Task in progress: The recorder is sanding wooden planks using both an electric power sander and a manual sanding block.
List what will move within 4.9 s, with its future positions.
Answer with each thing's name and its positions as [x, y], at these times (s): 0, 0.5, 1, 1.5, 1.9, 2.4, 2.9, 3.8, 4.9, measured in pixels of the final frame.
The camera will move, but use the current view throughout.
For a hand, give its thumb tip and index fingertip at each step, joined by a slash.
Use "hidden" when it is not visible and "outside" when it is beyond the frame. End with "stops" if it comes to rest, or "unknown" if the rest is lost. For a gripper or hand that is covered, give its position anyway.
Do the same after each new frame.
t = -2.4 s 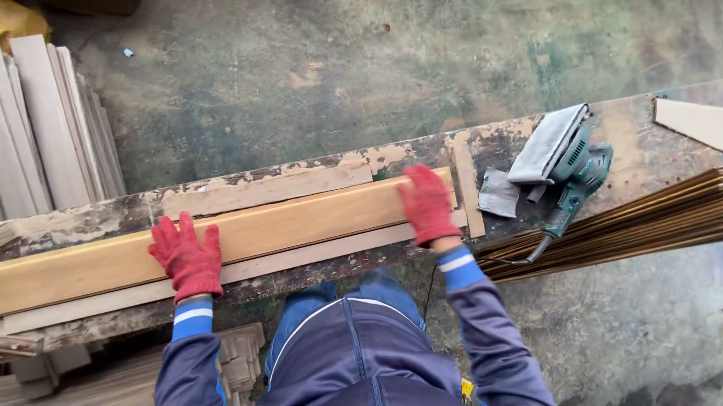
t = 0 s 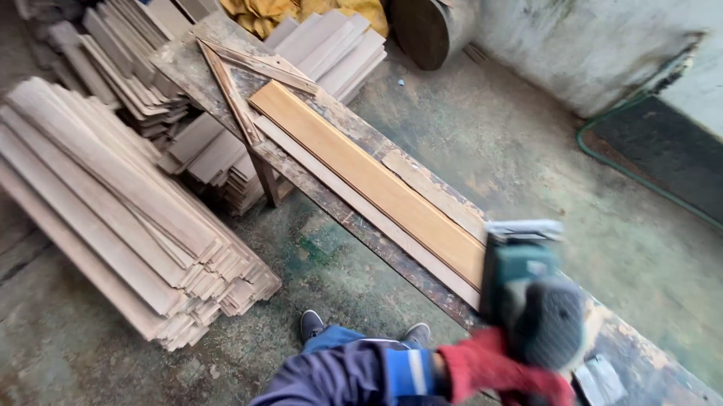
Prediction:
teal electric power sander: [529, 295] [391, 246] [384, 235] [381, 183] [377, 174] [374, 166] [340, 134] [284, 90] [393, 179]
left hand: [548, 379]/[548, 348] [358, 336]/[389, 296] [417, 285]/[415, 279] [419, 196]/[425, 206] [410, 175]/[419, 186] [399, 159]/[404, 183] [365, 122]/[375, 147] [315, 77]/[326, 103] [421, 174]/[426, 191]
right hand: [485, 386]/[499, 360] [388, 342]/[404, 322] [402, 304]/[407, 284] [414, 234]/[413, 214] [411, 206]/[410, 199] [403, 200]/[403, 186] [365, 156]/[365, 149] [312, 112]/[316, 110] [422, 211]/[424, 206]

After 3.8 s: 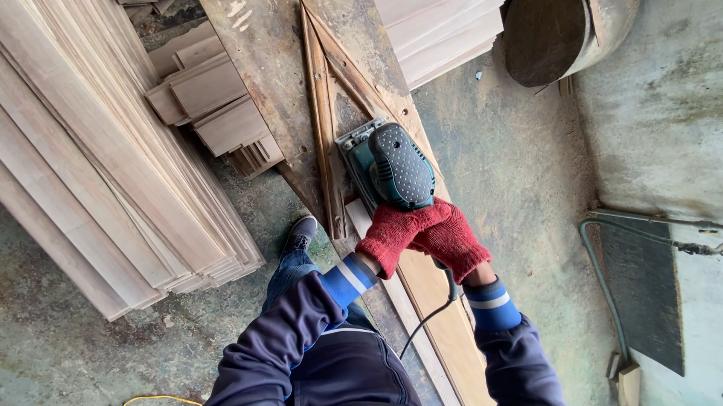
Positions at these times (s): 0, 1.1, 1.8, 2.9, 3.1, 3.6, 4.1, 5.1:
teal electric power sander: [387, 167] [435, 338] [434, 333] [377, 173] [380, 190] [404, 303] [448, 401] [415, 333]
left hand: [447, 207]/[427, 209] [476, 405]/[461, 391] [476, 399]/[459, 384] [436, 222]/[417, 216] [436, 237]/[420, 231] [450, 360]/[436, 341] outside [453, 395]/[433, 375]
right hand: [405, 232]/[410, 221] [443, 400]/[445, 384] [443, 393]/[448, 385] [399, 218]/[395, 218] [399, 235]/[400, 235] [419, 349]/[417, 347] outside [420, 392]/[423, 382]

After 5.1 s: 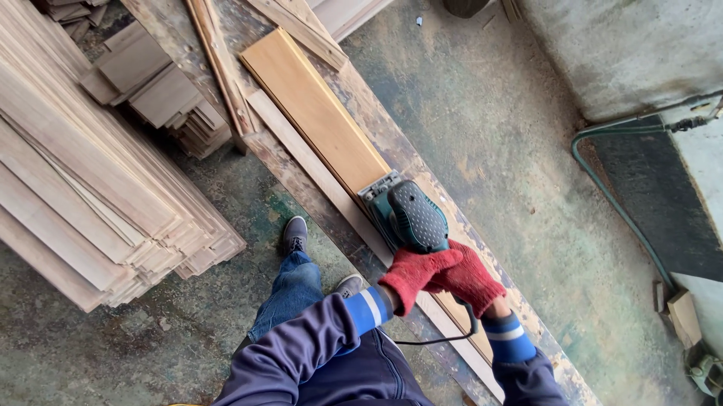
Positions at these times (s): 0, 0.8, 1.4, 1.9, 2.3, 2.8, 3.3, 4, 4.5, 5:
teal electric power sander: [407, 214] [319, 96] [273, 52] [345, 139] [411, 244] [477, 311] [451, 278] [499, 339] [532, 391] [548, 397]
left hand: [460, 253]/[443, 256] [370, 129]/[364, 133] [328, 73]/[326, 88] [395, 172]/[388, 174] [464, 280]/[443, 274] [525, 365]/[509, 354] [495, 321]/[473, 308] [531, 391]/[503, 368] outside outside
right hand: [431, 271]/[432, 262] [347, 141]/[351, 140] [306, 103]/[315, 98] [368, 190]/[374, 182] [433, 297]/[437, 289] [493, 365]/[494, 356] [477, 326]/[469, 314] [530, 390]/[512, 381] outside outside

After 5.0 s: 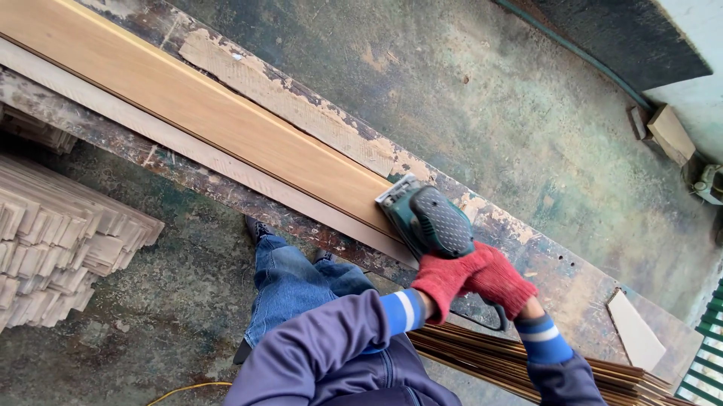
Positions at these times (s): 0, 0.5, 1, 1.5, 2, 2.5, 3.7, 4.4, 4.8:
teal electric power sander: [427, 221] [347, 167] [406, 204] [448, 227] [375, 201] [282, 177] [64, 84] outside outside
left hand: [488, 252]/[465, 263] [410, 184]/[388, 195] [474, 231]/[449, 233] [503, 263]/[488, 270] [431, 221]/[425, 231] [341, 187]/[346, 204] [103, 80]/[140, 108] outside outside
right hand: [456, 274]/[455, 266] [385, 196]/[381, 194] [440, 252]/[439, 246] [480, 283]/[481, 271] [417, 253]/[416, 236] [320, 219]/[324, 211] [89, 115]/[111, 115] outside outside

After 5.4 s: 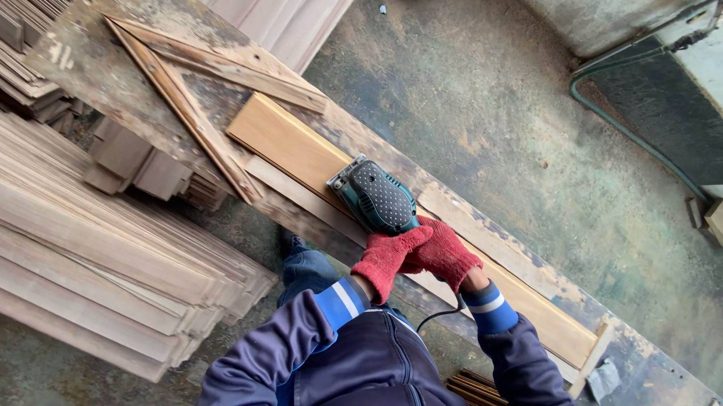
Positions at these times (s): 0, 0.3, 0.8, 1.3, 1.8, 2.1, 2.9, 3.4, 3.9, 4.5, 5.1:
teal electric power sander: [374, 197] [434, 234] [521, 285] [499, 282] [510, 287] [559, 318] [599, 360] [553, 307] [473, 250] [467, 194] [670, 394]
left hand: [430, 228]/[414, 230] [494, 274]/[470, 269] [580, 339]/[552, 333] [574, 333]/[537, 323] [599, 328]/[547, 321] [624, 371]/[574, 352] outside [628, 360]/[606, 349] [540, 285]/[511, 276] [542, 254]/[508, 241] [610, 389]/[596, 364]
right hand: [407, 232]/[408, 235] [465, 279]/[467, 278] [543, 338]/[544, 337] [523, 330]/[516, 314] [529, 332]/[516, 326] [604, 366]/[575, 353] outside/[618, 405] [593, 354]/[586, 339] [525, 289]/[516, 293] [503, 269]/[506, 252] outside

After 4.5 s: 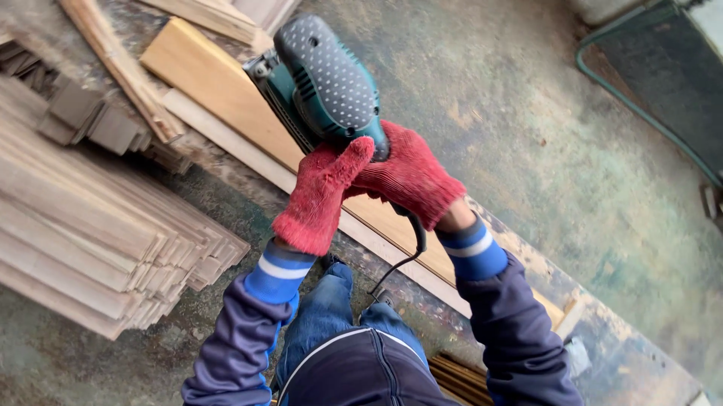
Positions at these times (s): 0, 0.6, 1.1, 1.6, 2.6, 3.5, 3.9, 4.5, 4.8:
teal electric power sander: [316, 90] [636, 374] outside [627, 400] stops
small gray sandpaper pad: [576, 358] [576, 358] [576, 358] [576, 358] [424, 248] [459, 258] [504, 309] [447, 280] [534, 322]
left hand: [380, 144]/[369, 148] [521, 349]/[514, 321] [439, 328]/[438, 312] [434, 331]/[426, 307] [380, 204]/[380, 153] [385, 203]/[383, 154] [383, 202]/[382, 151] [370, 212]/[366, 174] [367, 212]/[363, 173]
right hand: [350, 175]/[362, 159] outside outside [542, 405]/[580, 385] [385, 264]/[421, 236] [405, 256]/[454, 248] [442, 291]/[488, 295] [390, 292]/[436, 272] [483, 307]/[513, 302]

